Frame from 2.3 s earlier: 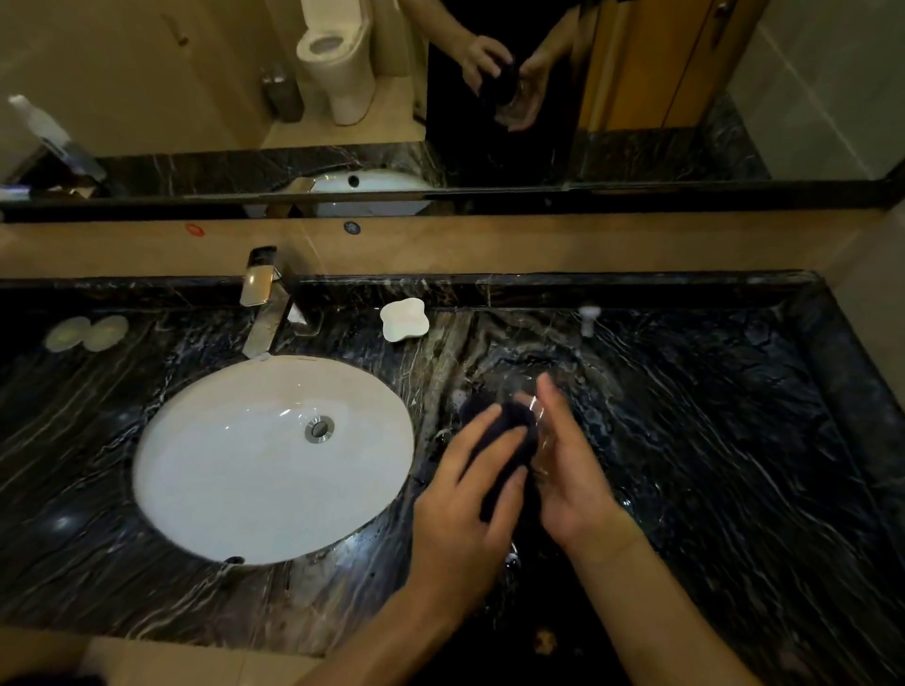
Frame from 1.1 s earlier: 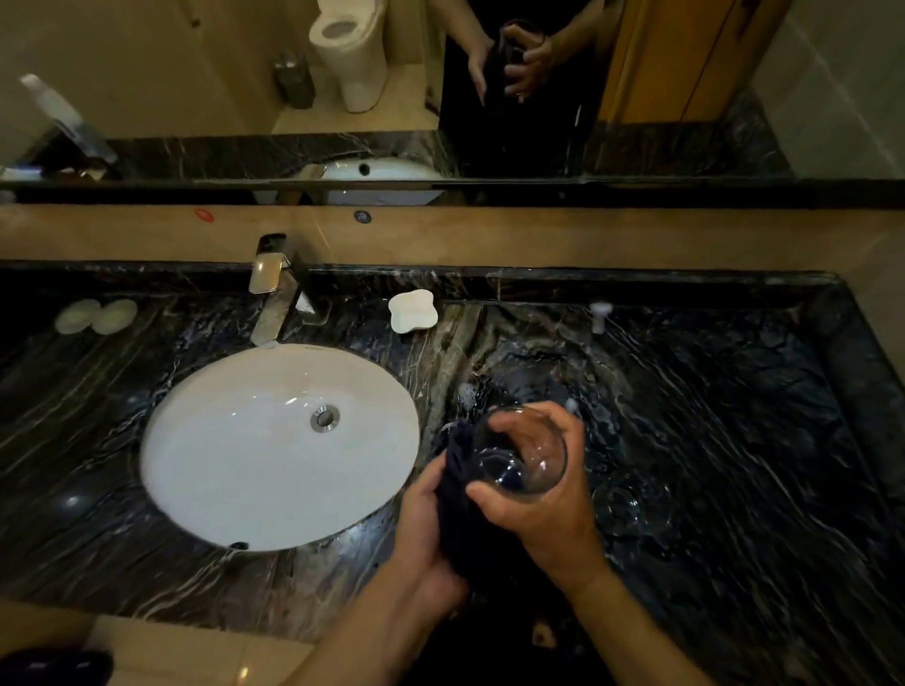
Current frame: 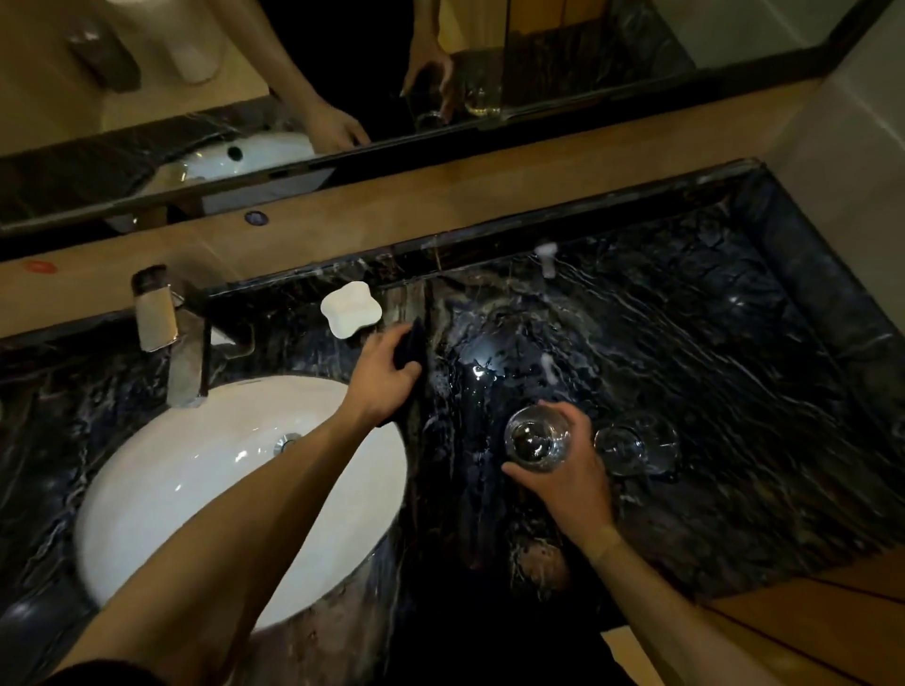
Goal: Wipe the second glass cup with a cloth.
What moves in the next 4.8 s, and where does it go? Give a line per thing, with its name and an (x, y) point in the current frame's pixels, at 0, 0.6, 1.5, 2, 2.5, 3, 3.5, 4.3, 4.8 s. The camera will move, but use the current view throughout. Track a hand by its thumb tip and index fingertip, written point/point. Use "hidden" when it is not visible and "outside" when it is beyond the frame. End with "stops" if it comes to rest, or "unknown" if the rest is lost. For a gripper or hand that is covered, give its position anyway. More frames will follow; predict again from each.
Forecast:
clear glass cup: (635, 446) (635, 446) (671, 499) (687, 560) (700, 587) (668, 555) (658, 551) (670, 533) (693, 560)
dark navy cloth: (407, 354) (391, 391) (552, 551) (708, 603) (675, 592) (696, 591) (645, 553) (680, 566) (716, 582)
left hand: (417, 367)/(416, 334) (396, 382)/(385, 343) (574, 582)/(567, 511) (752, 627)/(723, 534) (738, 654)/(691, 553) (725, 621)/(729, 545) (699, 592)/(660, 512) (680, 589)/(705, 514) (702, 614)/(739, 558)
right hand: (499, 471)/(539, 406) (506, 481)/(554, 417) (633, 535)/(662, 460) (669, 594)/(641, 505) (719, 625)/(675, 505) (678, 478)/(652, 511) (692, 498)/(626, 474) (679, 468)/(629, 469) (626, 511)/(619, 525)

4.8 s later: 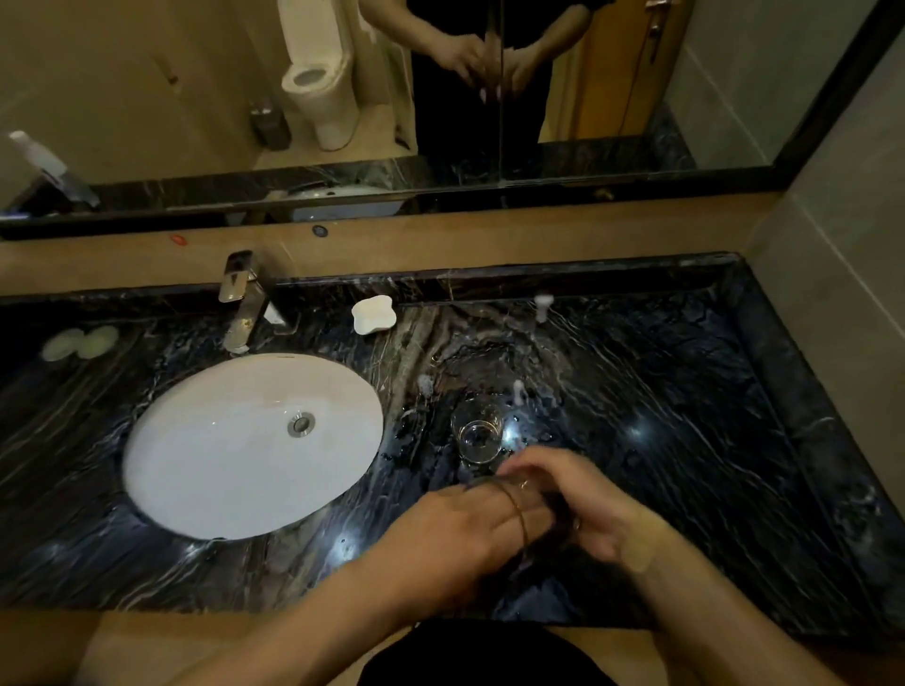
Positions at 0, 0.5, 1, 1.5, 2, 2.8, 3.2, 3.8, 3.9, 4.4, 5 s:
clear glass cup: (540, 509) (511, 473) (511, 495) (519, 494) (504, 485) (519, 481) (532, 514) (540, 513) (538, 518) (530, 485) (519, 474)
dark navy cloth: (546, 521) (495, 491) (502, 502) (515, 517) (482, 502) (497, 495) (520, 533) (529, 542) (526, 544) (521, 496) (501, 478)
left hand: (529, 542)/(568, 506) (522, 529)/(530, 470) (511, 524)/(530, 465) (515, 527)/(555, 465) (512, 521)/(522, 480) (531, 527)/(537, 473) (513, 546)/(548, 488) (513, 538)/(567, 499) (502, 544)/(555, 508) (534, 534)/(551, 461) (518, 521)/(523, 470)
right hand: (500, 462)/(492, 471) (524, 453)/(513, 433) (517, 441)/(492, 439) (518, 446)/(500, 468) (511, 479)/(507, 440) (536, 467)/(526, 446) (524, 452)/(500, 501) (527, 459)/(507, 499) (524, 460)/(494, 504) (534, 435)/(516, 465) (525, 453)/(516, 442)

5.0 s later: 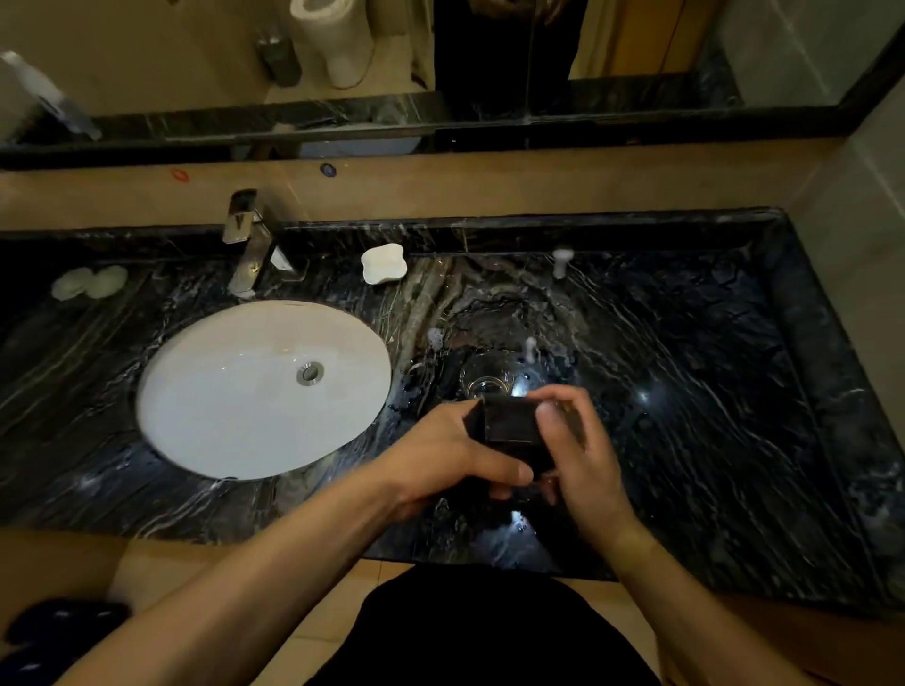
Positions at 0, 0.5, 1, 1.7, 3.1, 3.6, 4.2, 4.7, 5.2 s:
clear glass cup: (529, 431) (515, 433) (501, 449) (530, 426) (533, 400) (523, 408) (537, 384) (519, 384) (531, 379)
dark navy cloth: (509, 434) (494, 434) (479, 433) (449, 382) (506, 418) (471, 371) (512, 413) (469, 360) (500, 407)
left hand: (524, 478)/(532, 427) (513, 456)/(523, 422) (487, 476)/(504, 436) (478, 401)/(468, 347) (517, 431)/(506, 386) (477, 358)/(475, 335) (526, 420)/(513, 371) (484, 345)/(473, 315) (521, 420)/(508, 364)
right hand: (537, 410)/(527, 399) (514, 435)/(525, 393) (488, 444)/(481, 416) (516, 417)/(524, 379) (539, 351)/(513, 369) (548, 366)/(509, 374) (562, 336)/(508, 365) (540, 335)/(500, 339) (561, 335)/(511, 345)

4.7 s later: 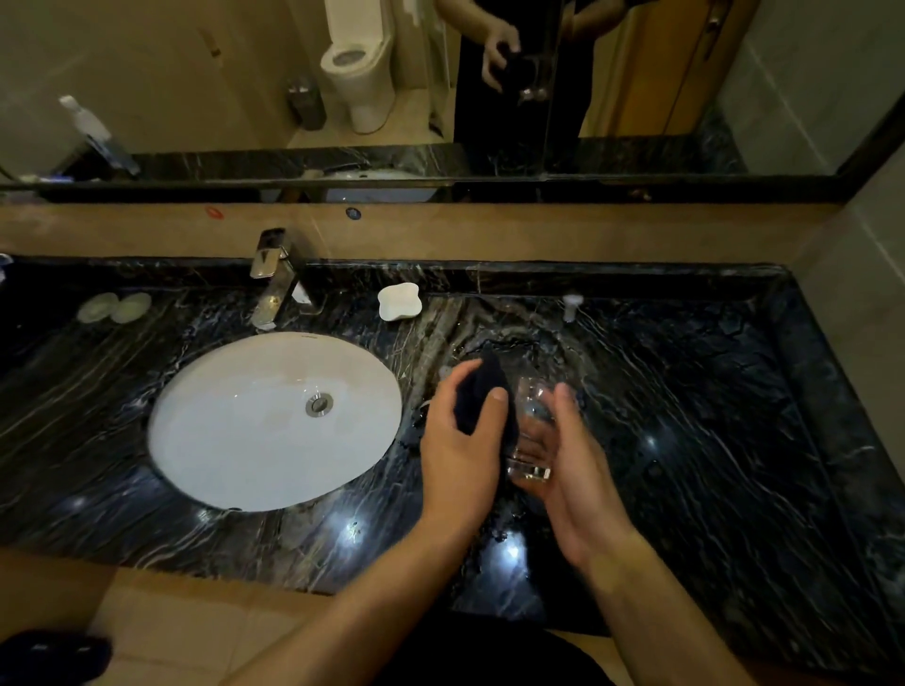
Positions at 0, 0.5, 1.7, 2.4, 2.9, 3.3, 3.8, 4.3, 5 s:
clear glass cup: (534, 429) (546, 424) (530, 441) (541, 446) (545, 443) (549, 442) (523, 441) (543, 437) (508, 485)
dark navy cloth: (486, 403) (519, 452) (483, 428) (497, 467) (515, 427) (519, 449) (474, 435) (504, 476) (457, 509)
left hand: (502, 389)/(492, 360) (538, 466)/(527, 410) (489, 389)/(499, 373) (517, 469)/(505, 419) (525, 424)/(522, 387) (544, 463)/(535, 414) (471, 396)/(482, 379) (505, 457)/(499, 416) (466, 453)/(517, 462)
right hand: (556, 382)/(516, 384) (576, 383)/(526, 389) (566, 391)/(522, 393) (573, 393)/(495, 418) (544, 403)/(503, 413) (540, 395)/(514, 403) (559, 392)/(504, 402) (548, 397)/(518, 410) (463, 528)/(507, 423)

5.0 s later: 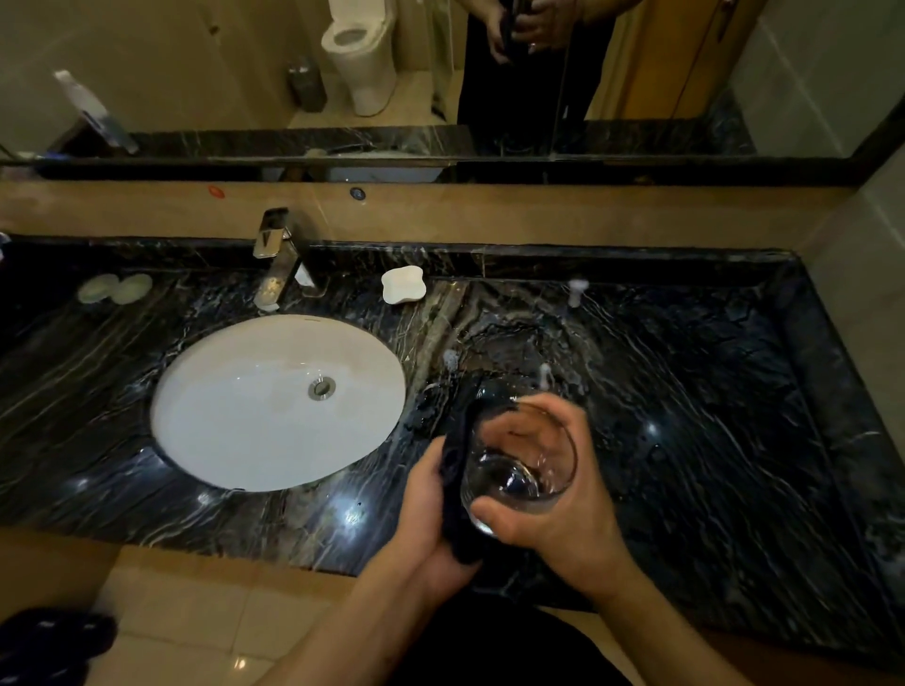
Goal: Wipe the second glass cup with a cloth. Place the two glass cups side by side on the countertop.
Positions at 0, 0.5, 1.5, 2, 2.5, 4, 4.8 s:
clear glass cup: hidden hidden (492, 391) (494, 398) (414, 523) outside outside
clear glass cup: (518, 463) (476, 418) (556, 450) (543, 495) (528, 613) outside outside
dark navy cloth: (464, 488) (442, 477) (500, 318) (494, 325) (494, 325) hidden hidden
left hand: (474, 432)/(525, 441) (457, 418)/(499, 421) (479, 346)/(511, 323) (503, 444)/(510, 383) (445, 561)/(440, 476) outside outside
right hand: (473, 504)/(517, 401) (429, 447)/(485, 368) (509, 446)/(580, 426) (493, 498)/(562, 469) (461, 634)/(536, 571) outside outside

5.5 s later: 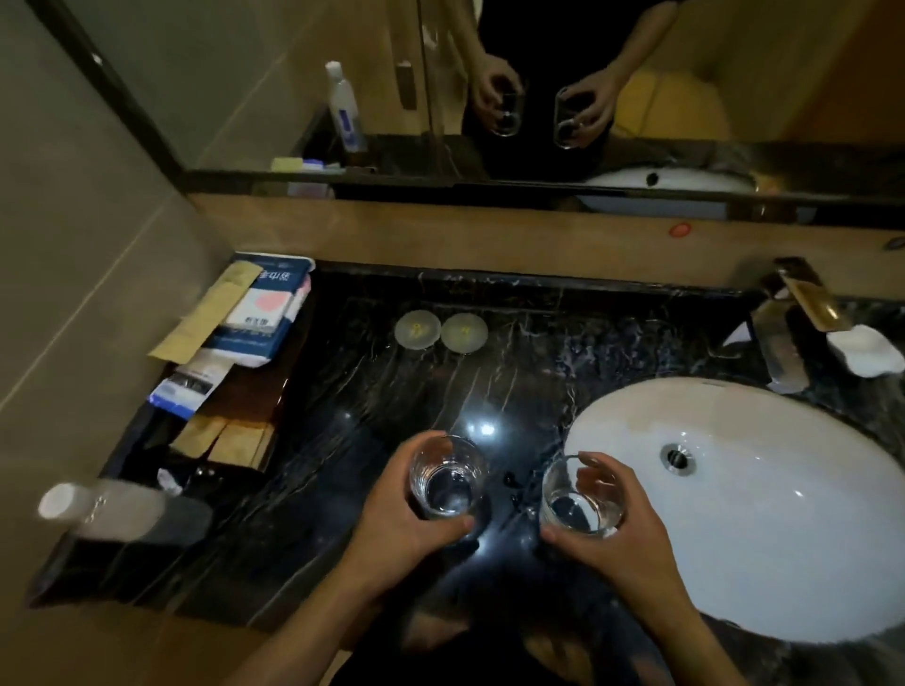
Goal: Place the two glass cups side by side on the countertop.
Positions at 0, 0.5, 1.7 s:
clear glass cup: (448, 480) (369, 350) (405, 299)
clear glass cup: (581, 498) (469, 382) (463, 312)
left hand: (470, 527)/(445, 439) (401, 396)/(384, 334) (426, 338)/(409, 293)
right hand: (537, 537)/(571, 461) (431, 410)/(469, 354) (441, 336)/(469, 294)

